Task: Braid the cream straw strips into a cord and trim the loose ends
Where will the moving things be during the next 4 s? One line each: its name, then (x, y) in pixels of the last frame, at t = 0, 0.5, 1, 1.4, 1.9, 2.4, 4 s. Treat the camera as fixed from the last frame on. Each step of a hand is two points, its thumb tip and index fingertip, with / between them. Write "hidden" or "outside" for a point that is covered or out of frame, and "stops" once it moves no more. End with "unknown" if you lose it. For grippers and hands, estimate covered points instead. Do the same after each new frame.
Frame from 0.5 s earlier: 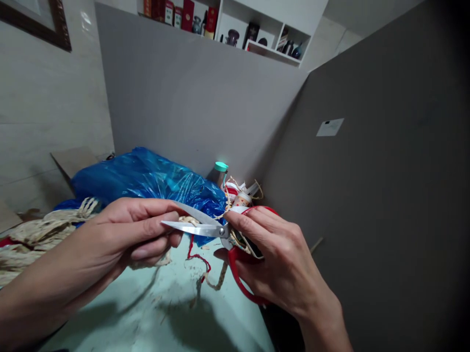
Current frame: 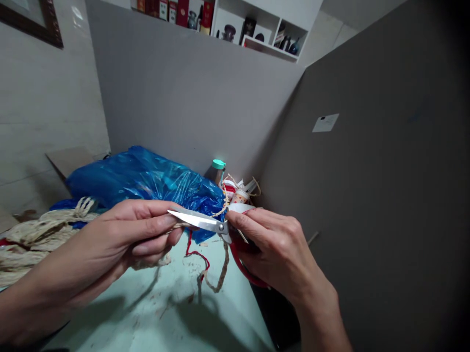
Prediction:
red-handled scissors: (225, 230) (238, 228) (244, 223) (268, 212) (281, 207) (277, 206) (231, 222)
braided cream straw cord: (192, 225) (207, 235) (213, 238) (222, 231) (221, 224) (221, 218) hidden
left hand: (184, 222)/(185, 218) (202, 234)/(203, 229) (203, 241)/(207, 245) (194, 240)/(191, 267) unknown
right hand: (238, 228)/(225, 223) (213, 242)/(219, 215) (224, 246)/(230, 218) (241, 233)/(251, 208) (255, 216)/(266, 201) (249, 218)/(260, 202) (246, 224)/(230, 214)

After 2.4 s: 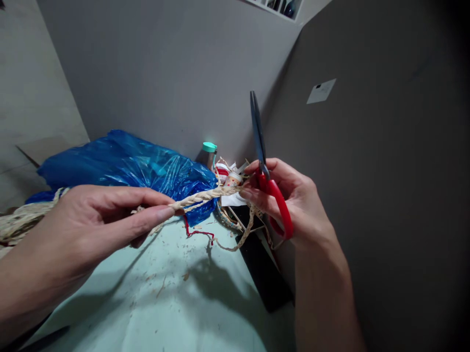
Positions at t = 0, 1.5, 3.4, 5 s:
red-handled scissors: (267, 178) (220, 199) (236, 190) (230, 192)
braided cream straw cord: (208, 196) hidden (182, 201) (198, 210)
right hand: (237, 193)/(250, 176) (236, 201)/(218, 191) (217, 193)/(219, 186) (200, 228)/(217, 195)

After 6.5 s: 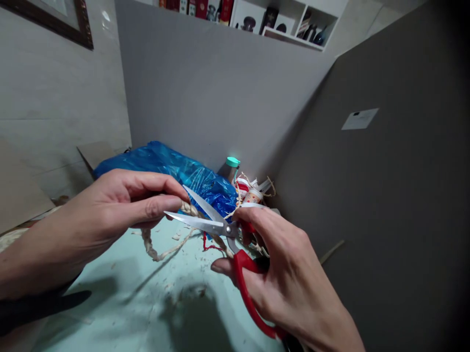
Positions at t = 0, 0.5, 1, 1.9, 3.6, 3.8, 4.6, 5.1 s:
red-handled scissors: (232, 235) (229, 235) (230, 237) (253, 230) (283, 201) (253, 206) (239, 222) (237, 221)
braided cream straw cord: (192, 210) (190, 213) (194, 214) (215, 225) (238, 221) (232, 215) (203, 194) (202, 197)
left hand: (178, 202)/(183, 201) (182, 215)/(195, 207) (180, 211)/(186, 212) (189, 213)/(195, 209) (213, 250)/(213, 255) (219, 240)/(223, 250) (199, 214)/(210, 205) (201, 215)/(211, 202)
right hand: (214, 261)/(230, 232) (229, 255)/(224, 232) (235, 256)/(227, 237) (231, 246)/(235, 217) (258, 201)/(271, 191) (242, 212)/(248, 200) (240, 238)/(235, 212) (245, 231)/(234, 209)

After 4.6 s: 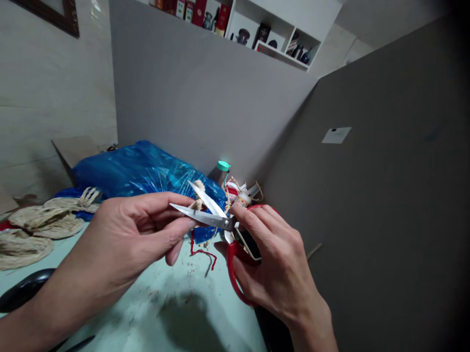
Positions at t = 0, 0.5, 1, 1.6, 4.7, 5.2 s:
red-handled scissors: (231, 227) (229, 226) (227, 225) (225, 222) (249, 217) (227, 227)
braided cream straw cord: (198, 200) (197, 203) (201, 200) (206, 202) (217, 214) (197, 206)
left hand: (194, 220)/(204, 211) (195, 221)/(205, 208) (199, 220)/(198, 230) (203, 219)/(204, 219) (197, 224)/(197, 210) (187, 215)/(192, 205)
right hand: (232, 243)/(227, 218) (236, 235)/(226, 215) (245, 229)/(229, 218) (234, 233)/(226, 220) (234, 226)/(243, 205) (222, 249)/(222, 213)

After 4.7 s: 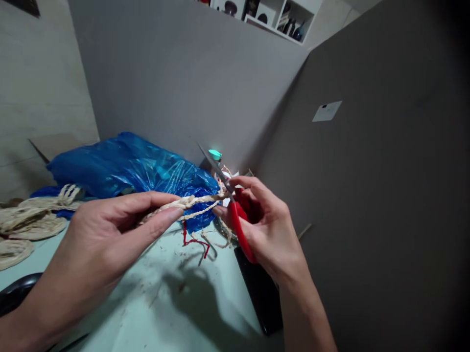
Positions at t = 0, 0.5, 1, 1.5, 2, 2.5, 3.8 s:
red-handled scissors: (232, 200) (209, 213) (210, 212) (210, 213) (213, 214) (211, 214) (241, 205)
braided cream straw cord: (198, 200) (175, 193) (175, 194) (169, 195) (174, 198) (176, 200) (201, 211)
left hand: (175, 212)/(177, 198) (163, 203)/(169, 192) (159, 204)/(165, 188) (166, 203)/(174, 189) (170, 205)/(183, 192) (173, 205)/(186, 200) (187, 208)/(186, 230)
right hand: (217, 211)/(225, 189) (204, 236)/(202, 199) (224, 232)/(204, 202) (222, 230)/(205, 201) (231, 224)/(207, 201) (227, 225)/(207, 208) (226, 225)/(230, 202)

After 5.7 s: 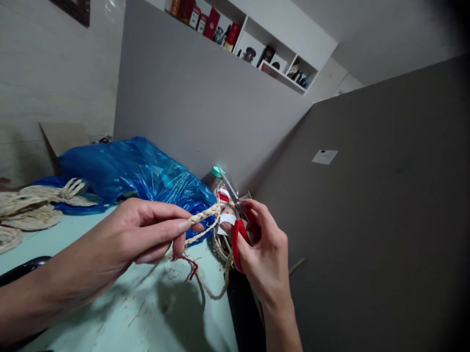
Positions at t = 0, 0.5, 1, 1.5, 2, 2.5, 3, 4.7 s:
red-handled scissors: (239, 213) (215, 228) (221, 229) (241, 216) (245, 221) (246, 225) (245, 225) (214, 232)
braided cream straw cord: (209, 212) (192, 205) (192, 211) (207, 205) (212, 216) (219, 231) (217, 246) (176, 260)
left hand: (193, 224)/(195, 237) (181, 214)/(187, 208) (185, 219)/(180, 232) (194, 219)/(187, 238) (199, 223)/(193, 233) unknown
right hand: (229, 224)/(238, 207) (214, 247)/(217, 208) (229, 240)/(222, 216) (242, 224)/(240, 212) (230, 221)/(233, 217) (222, 237)/(231, 214) (222, 242)/(230, 220) (229, 247)/(214, 228)

